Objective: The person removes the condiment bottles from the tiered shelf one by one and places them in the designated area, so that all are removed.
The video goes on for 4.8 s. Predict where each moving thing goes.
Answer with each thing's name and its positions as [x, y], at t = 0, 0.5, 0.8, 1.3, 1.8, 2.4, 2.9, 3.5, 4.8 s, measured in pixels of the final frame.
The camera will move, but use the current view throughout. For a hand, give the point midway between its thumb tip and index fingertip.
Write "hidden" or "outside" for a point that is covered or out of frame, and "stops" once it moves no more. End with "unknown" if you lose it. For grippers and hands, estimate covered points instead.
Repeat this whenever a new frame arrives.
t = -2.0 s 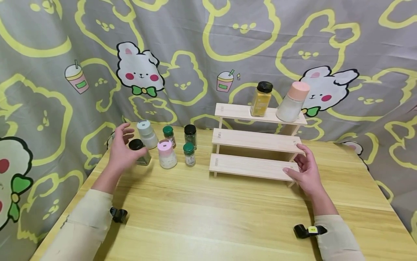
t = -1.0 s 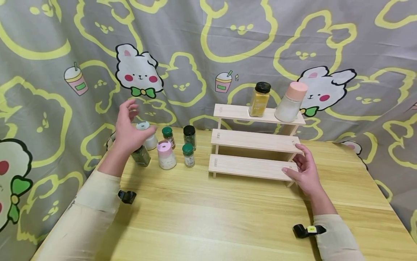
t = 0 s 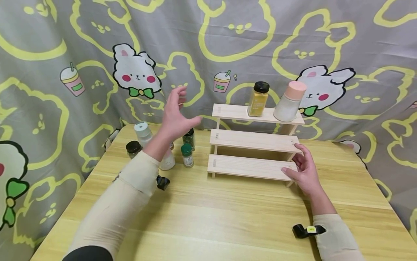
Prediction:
yellow spice jar with black lid: [258, 99] [258, 99] [258, 99] [258, 99] [258, 99] [260, 98] [258, 98] [251, 97] [204, 116]
left hand: [194, 101] [210, 98] [223, 97] [247, 97] [257, 94] [261, 94] [260, 95] [253, 94] [205, 113]

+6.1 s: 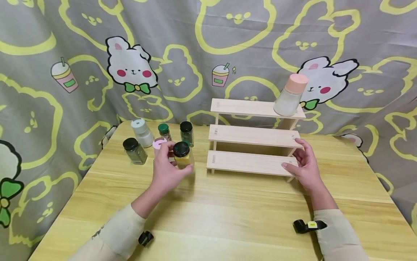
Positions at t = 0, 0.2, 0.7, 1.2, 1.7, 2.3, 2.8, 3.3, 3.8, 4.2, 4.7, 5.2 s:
yellow spice jar with black lid: [183, 158] [183, 161] [183, 168] [183, 171] stops
left hand: [185, 156] [184, 160] [185, 167] [185, 170] [185, 171] [187, 167] [186, 154] [197, 137] [225, 120] [250, 107] [269, 101] [284, 99]

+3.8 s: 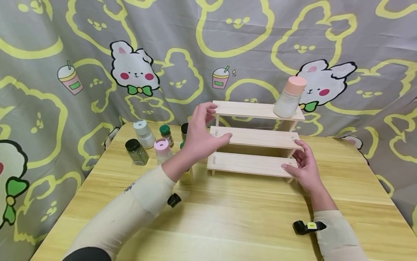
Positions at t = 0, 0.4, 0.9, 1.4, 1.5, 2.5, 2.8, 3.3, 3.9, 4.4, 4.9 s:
frosted shaker with peach cap: [290, 97] [290, 97] [290, 97] [290, 97] [290, 97] [291, 97] [290, 97] [283, 90] [263, 83] [249, 80] [225, 81]
left hand: [225, 121] [249, 108] [268, 103] [283, 101] [284, 100] [293, 97] [292, 96] [285, 91] [264, 84] [250, 82] [228, 83]

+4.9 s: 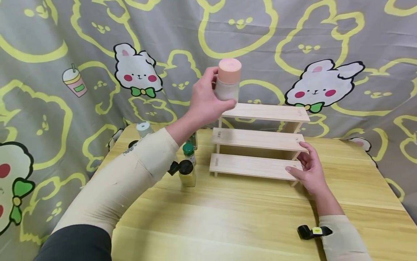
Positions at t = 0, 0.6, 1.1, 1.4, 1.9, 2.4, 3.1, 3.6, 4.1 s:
frosted shaker with peach cap: [227, 83] [201, 87] [173, 102] [161, 114] [154, 138] [151, 156] [156, 168] [157, 172] [158, 175]
left hand: [230, 84] [202, 89] [174, 103] [164, 116] [155, 140] [152, 157] [156, 169] [157, 172] [158, 175]

